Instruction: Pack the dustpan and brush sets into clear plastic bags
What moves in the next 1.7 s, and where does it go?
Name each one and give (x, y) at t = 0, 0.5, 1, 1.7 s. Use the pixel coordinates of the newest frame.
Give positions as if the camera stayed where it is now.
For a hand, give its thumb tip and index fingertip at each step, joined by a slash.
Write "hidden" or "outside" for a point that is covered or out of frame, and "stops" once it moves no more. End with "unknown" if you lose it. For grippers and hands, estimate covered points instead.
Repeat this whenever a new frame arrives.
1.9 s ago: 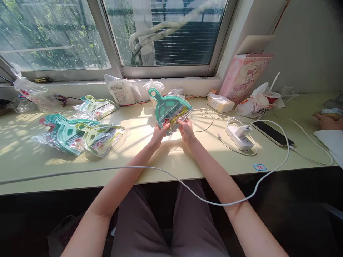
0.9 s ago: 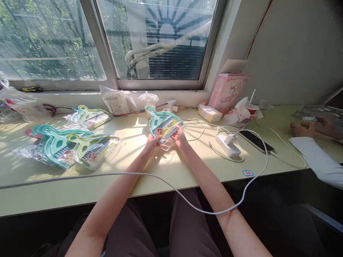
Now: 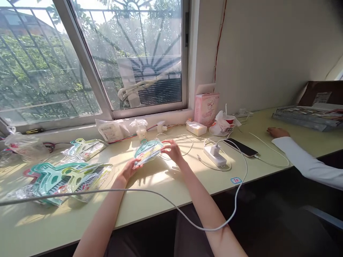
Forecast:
left hand: (141, 159)/(141, 156) (147, 161)/(145, 155) (152, 160)/(150, 153) (147, 153)/(143, 150)
right hand: (161, 152)/(159, 151) (158, 148)/(161, 151) (165, 150)/(165, 144) (161, 153)/(162, 149)

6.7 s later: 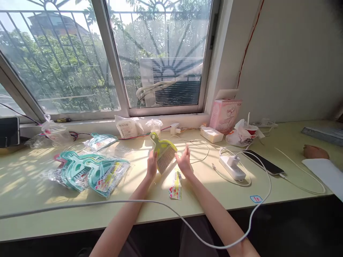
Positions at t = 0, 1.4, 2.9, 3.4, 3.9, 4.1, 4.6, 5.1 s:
lime green dustpan: (163, 152) (159, 163) (172, 160) (156, 149) (160, 152) (161, 153) (167, 153) (164, 149)
lime green hand brush: (164, 155) (191, 164) (172, 160) (156, 152) (160, 155) (162, 156) (167, 154) (164, 149)
colorful paper label card: (176, 186) (176, 186) (176, 186) (176, 186) (169, 177) (170, 162) (170, 161) (167, 156)
left hand: (158, 149)/(160, 148) (149, 157)/(147, 156) (170, 157)/(168, 152) (151, 148)/(149, 147) unknown
right hand: (175, 151)/(177, 145) (193, 153)/(192, 155) (174, 147)/(175, 151) (173, 153)/(170, 154) (171, 170)/(171, 168) (169, 160)/(170, 159) (172, 157)/(173, 152) unknown

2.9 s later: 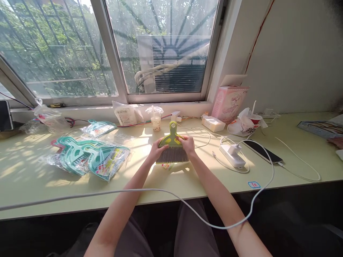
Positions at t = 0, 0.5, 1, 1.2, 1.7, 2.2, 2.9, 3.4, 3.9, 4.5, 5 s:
lime green dustpan: (173, 148) (156, 137) (160, 140) (161, 141) (167, 141) (164, 137) (170, 136) (168, 142) (167, 146) (166, 142) (169, 135)
lime green hand brush: (173, 148) (156, 140) (160, 143) (162, 144) (167, 142) (164, 137) (170, 136) (167, 142) (167, 146) (165, 142) (169, 135)
colorful paper label card: (167, 165) (167, 165) (169, 164) (170, 150) (170, 149) (168, 144) (174, 142) (173, 145) (173, 148) (171, 146) (173, 141)
clear plastic bag: hidden (122, 138) (122, 138) (122, 138) (122, 138) (122, 138) (133, 142) (141, 140) (135, 140) (137, 132) (132, 123)
left hand: (170, 145)/(169, 140) (150, 136)/(149, 135) unknown
right hand: (174, 135)/(175, 139) (173, 141)/(170, 143) (171, 157)/(171, 155) (169, 148)/(170, 147) (172, 145)/(173, 141) unknown

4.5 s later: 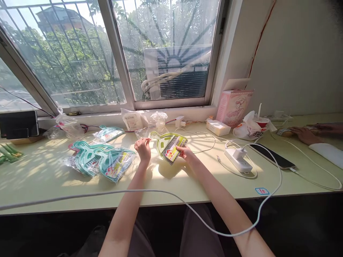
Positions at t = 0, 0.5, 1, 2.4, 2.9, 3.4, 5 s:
lime green dustpan: (170, 146) (173, 139) (169, 141) (161, 147) (158, 151) (163, 146) (173, 142)
lime green hand brush: (170, 146) (173, 139) (169, 141) (161, 147) (158, 151) (163, 146) (173, 141)
colorful paper label card: (175, 149) (176, 144) (174, 146) (166, 153) (163, 157) (167, 151) (176, 144)
clear plastic bag: (143, 136) (138, 127) (156, 142) (154, 147) (158, 148) (161, 148) (172, 142)
left hand: (148, 140)/(151, 141) (145, 135)/(139, 128) (150, 137)/(166, 136) (145, 136)/(159, 135) unknown
right hand: (174, 148)/(176, 145) (176, 142)/(177, 141) (172, 143)/(174, 143) (165, 149)/(166, 148) (163, 153)/(163, 150) (167, 148)/(169, 146) (178, 145)/(180, 145)

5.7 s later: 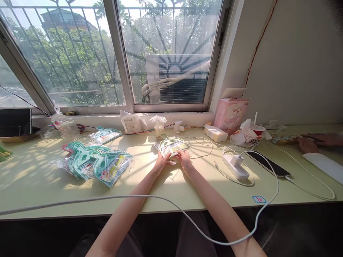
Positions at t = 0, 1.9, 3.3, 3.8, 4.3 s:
lime green dustpan: (171, 147) (163, 145) (170, 145) (134, 160) (116, 166)
lime green hand brush: (171, 146) (163, 145) (170, 145) (135, 161) (117, 167)
colorful paper label card: (174, 149) (165, 149) (172, 150) (138, 167) (121, 170)
clear plastic bag: (170, 148) (163, 147) (170, 147) (135, 162) (117, 168)
left hand: (171, 153)/(165, 148) (159, 151)/(160, 148) (167, 149)/(165, 148) (129, 171)/(121, 167) (108, 176)/(87, 172)
right hand: (176, 150)/(178, 149) (180, 150)/(178, 143) (183, 145)/(184, 139) (174, 148)/(173, 143) (171, 159)/(168, 159)

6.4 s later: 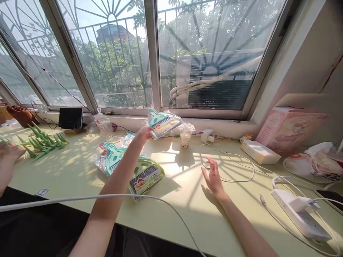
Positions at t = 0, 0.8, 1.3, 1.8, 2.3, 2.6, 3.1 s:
clear plastic bag: hidden (198, 161) (196, 159) (192, 157) (199, 155) (191, 151) (159, 142)
right hand: (204, 167)/(203, 160) (200, 174)/(197, 168) (202, 171)/(198, 171) (201, 168)/(200, 172) (207, 165)/(211, 165) (206, 167)/(209, 164) (214, 165)/(214, 162)

